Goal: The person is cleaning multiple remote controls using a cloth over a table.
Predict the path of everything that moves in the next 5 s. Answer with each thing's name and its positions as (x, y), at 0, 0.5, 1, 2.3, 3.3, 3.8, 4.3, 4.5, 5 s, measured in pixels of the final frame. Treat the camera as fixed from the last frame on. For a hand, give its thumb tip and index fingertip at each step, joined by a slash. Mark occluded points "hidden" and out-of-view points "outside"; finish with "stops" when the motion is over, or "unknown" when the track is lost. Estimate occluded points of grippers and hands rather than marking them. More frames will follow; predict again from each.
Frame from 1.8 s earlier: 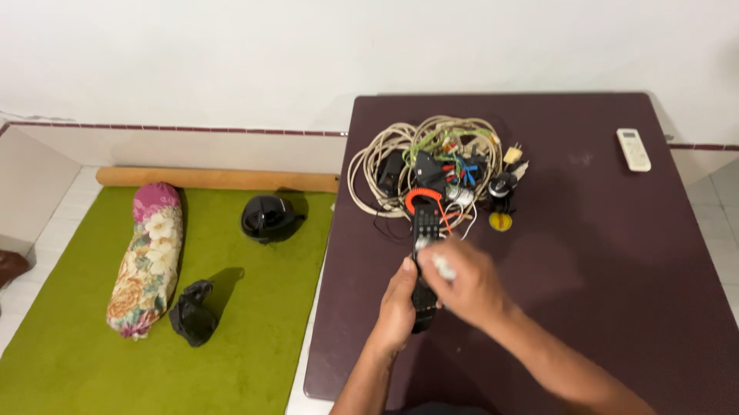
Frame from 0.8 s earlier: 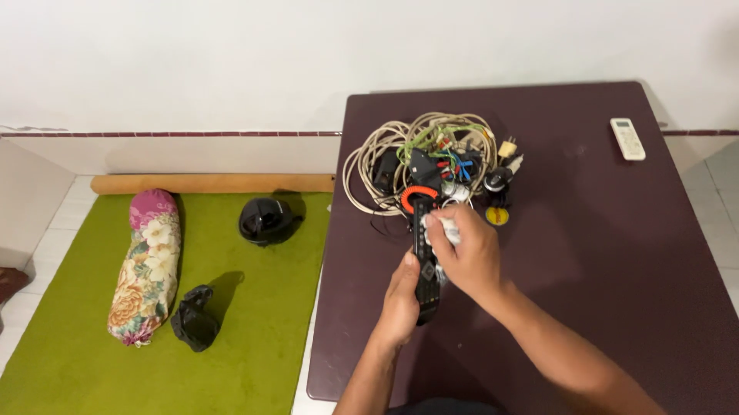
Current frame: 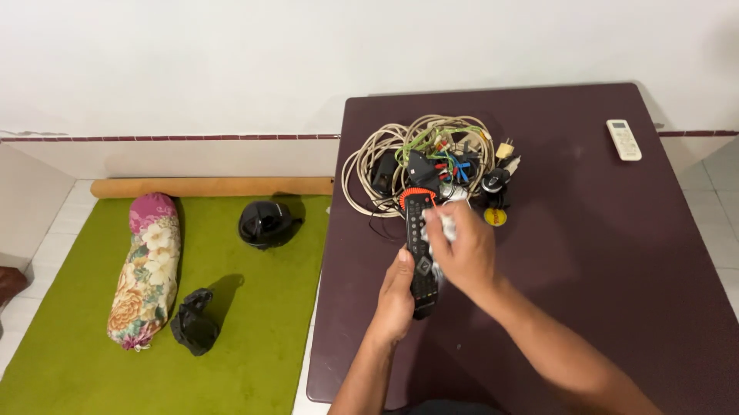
black TV remote: (420, 256) (420, 259) (407, 244) (412, 246) (407, 251) (411, 250) (403, 242) stops
white and black patterned cloth: (442, 229) (445, 231) (437, 271) (428, 260) (441, 268) (421, 288) (435, 286) (421, 307) (427, 304)
left hand: (403, 252)/(429, 236) (403, 253)/(428, 242) (390, 241)/(418, 242) (397, 243)/(422, 234) (387, 245)/(415, 238) (393, 242)/(425, 242) (382, 235)/(411, 232) (383, 233)/(414, 231) (375, 233)/(410, 230)
right hand: (426, 223)/(435, 220) (432, 217)/(443, 218) (423, 256)/(433, 253) (413, 251)/(421, 243) (421, 264)/(427, 257) (406, 276)/(411, 268) (415, 291)/(421, 282) (406, 304)/(411, 297) (415, 295)/(423, 288)

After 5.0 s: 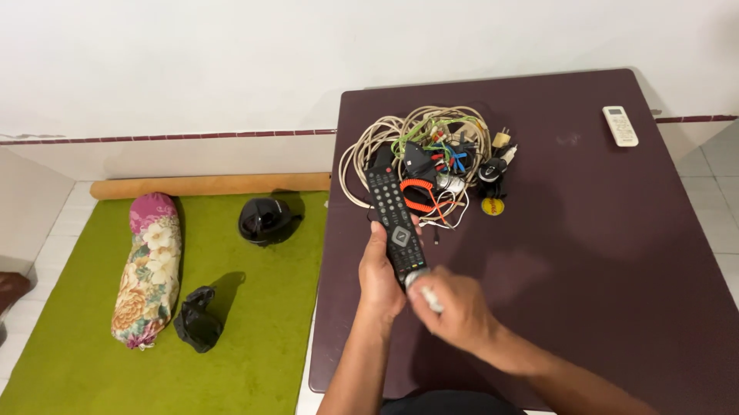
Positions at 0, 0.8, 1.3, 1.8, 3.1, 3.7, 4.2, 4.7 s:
black TV remote: (397, 229) (432, 244) (430, 231) (439, 234) (427, 251) (436, 232) (431, 260) (420, 231)
white and black patterned cloth: (426, 294) (456, 197) (454, 201) (468, 215) (445, 259) (437, 258) (441, 220) (415, 236)
left hand: (374, 224)/(409, 221) (416, 241)/(427, 233) (424, 240)/(417, 222) (424, 241)/(426, 226) (417, 256)/(435, 225) (405, 247)/(446, 217) (395, 246)/(439, 214) (376, 239)/(436, 210)
right hand: (414, 285)/(422, 278) (454, 178)/(453, 180) (434, 190)/(441, 186) (447, 176)/(448, 179) (442, 242)/(442, 233) (423, 261)/(435, 245) (443, 216)/(445, 203) (417, 250)/(414, 229)

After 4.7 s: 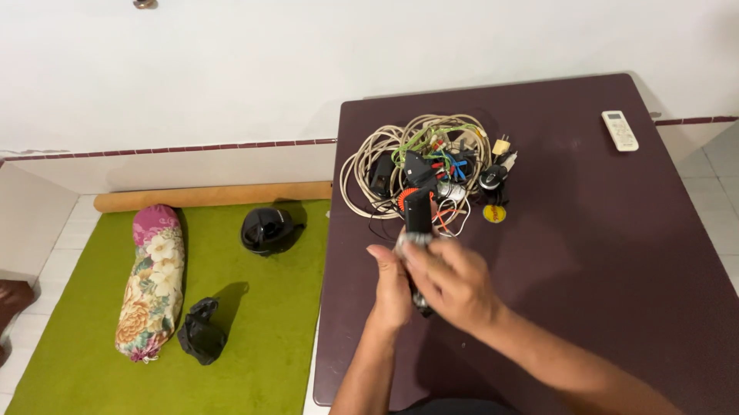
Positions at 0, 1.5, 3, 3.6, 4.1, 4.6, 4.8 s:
black TV remote: (418, 240) (415, 254) (395, 234) (390, 231) (373, 238) (381, 242) (381, 238)
white and black patterned cloth: (412, 246) (431, 256) (427, 260) (421, 290) (432, 261) (428, 273) (424, 278)
left hand: (373, 250)/(433, 219) (394, 233)/(418, 219) (368, 216)/(409, 197) (363, 219)/(393, 194) (332, 227)/(360, 196) (339, 231)/(370, 197) (345, 227)/(378, 196)
right hand: (415, 260)/(411, 239) (424, 244)/(428, 209) (410, 247)/(422, 236) (400, 287)/(406, 275) (412, 269)/(416, 259) (416, 256)/(424, 251) (404, 278)/(413, 270)

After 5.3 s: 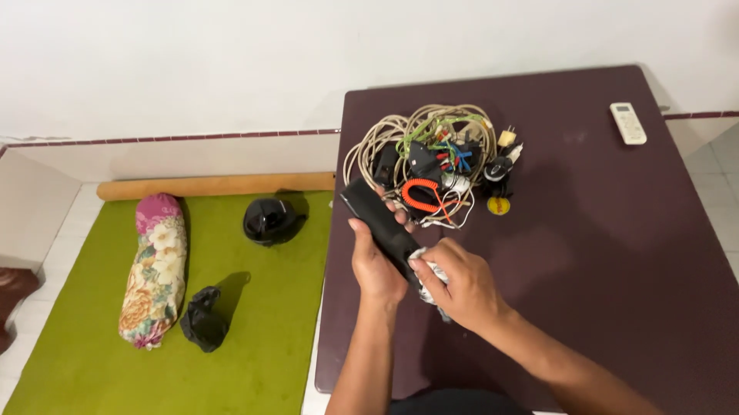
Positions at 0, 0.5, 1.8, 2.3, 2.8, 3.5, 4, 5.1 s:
black TV remote: (387, 234) (369, 232) (564, 220) (596, 166) (597, 129) stops
white and black patterned cloth: (432, 277) (437, 279) (386, 320) stops
left hand: (347, 220)/(379, 190) (322, 222)/(351, 193) (541, 226)/(529, 209) (556, 254)/(550, 233) (561, 249)/(556, 227) (566, 242)/(561, 219) (509, 262)/(506, 234) (429, 276)/(426, 248)
right hand: (412, 268)/(422, 264) (436, 263)/(441, 258) (568, 254)/(592, 231) (594, 185)/(619, 174) (595, 148)/(619, 141) (584, 159)/(607, 148) (527, 222)/(528, 208) (446, 201)/(450, 189)

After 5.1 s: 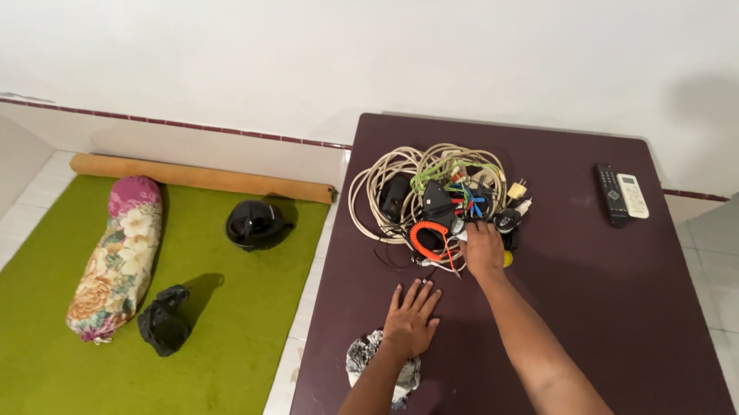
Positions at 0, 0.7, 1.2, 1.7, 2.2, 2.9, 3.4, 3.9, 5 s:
white and black patterned cloth: (374, 364) (374, 364) (389, 362) (428, 340) (440, 339) (462, 309) (472, 306) (470, 300) (444, 292)
white Samsung remote with large display: (463, 232) (471, 245) (452, 322) (440, 311) (424, 298) (441, 322) (455, 325) (457, 323) (447, 311)
left hand: (437, 319)/(437, 288) (440, 318)/(442, 287) (411, 368)/(389, 337) (447, 315)/(440, 303) (416, 299)/(434, 281) (419, 318)/(462, 318) (435, 323)/(463, 312) (437, 320)/(463, 311) (435, 313)/(456, 291)
right hand: (461, 242)/(468, 231) (472, 266)/(482, 260) (457, 341)/(463, 332) (447, 345)/(458, 319) (452, 341)/(471, 314) (462, 322)/(466, 313) (478, 333)/(481, 315) (469, 327)/(477, 311) (461, 327)/(463, 301)

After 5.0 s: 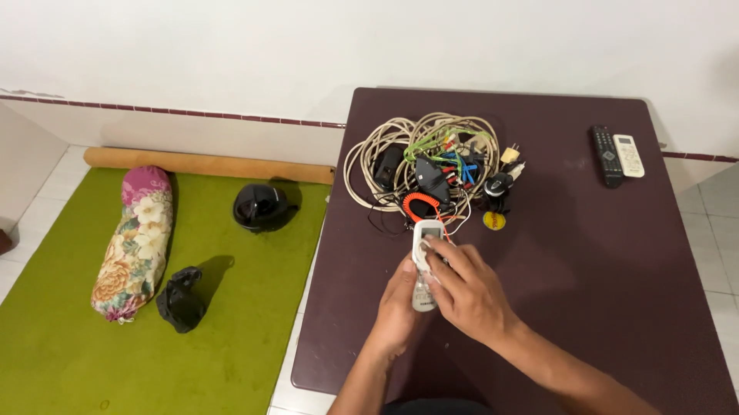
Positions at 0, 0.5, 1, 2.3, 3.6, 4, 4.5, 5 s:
white and black patterned cloth: (428, 256) (437, 260) (440, 276) (438, 308) (429, 285) (457, 246) (473, 220) (440, 297)
white Samsung remote with large display: (424, 266) (427, 271) (426, 264) (409, 247) (424, 249) (427, 253) (441, 259) (421, 247)
left hand: (409, 265)/(431, 246) (410, 263)/(433, 245) (406, 261)/(430, 244) (384, 248)/(417, 239) (403, 256)/(425, 237) (405, 255)/(429, 236) (416, 256)/(441, 240) (415, 245)/(408, 219)
right hand: (431, 275)/(432, 250) (431, 280)/(427, 257) (433, 281)/(439, 263) (420, 314)/(422, 295) (425, 296)/(420, 286) (444, 240)/(455, 232) (457, 223)/(468, 213) (425, 293)/(437, 280)

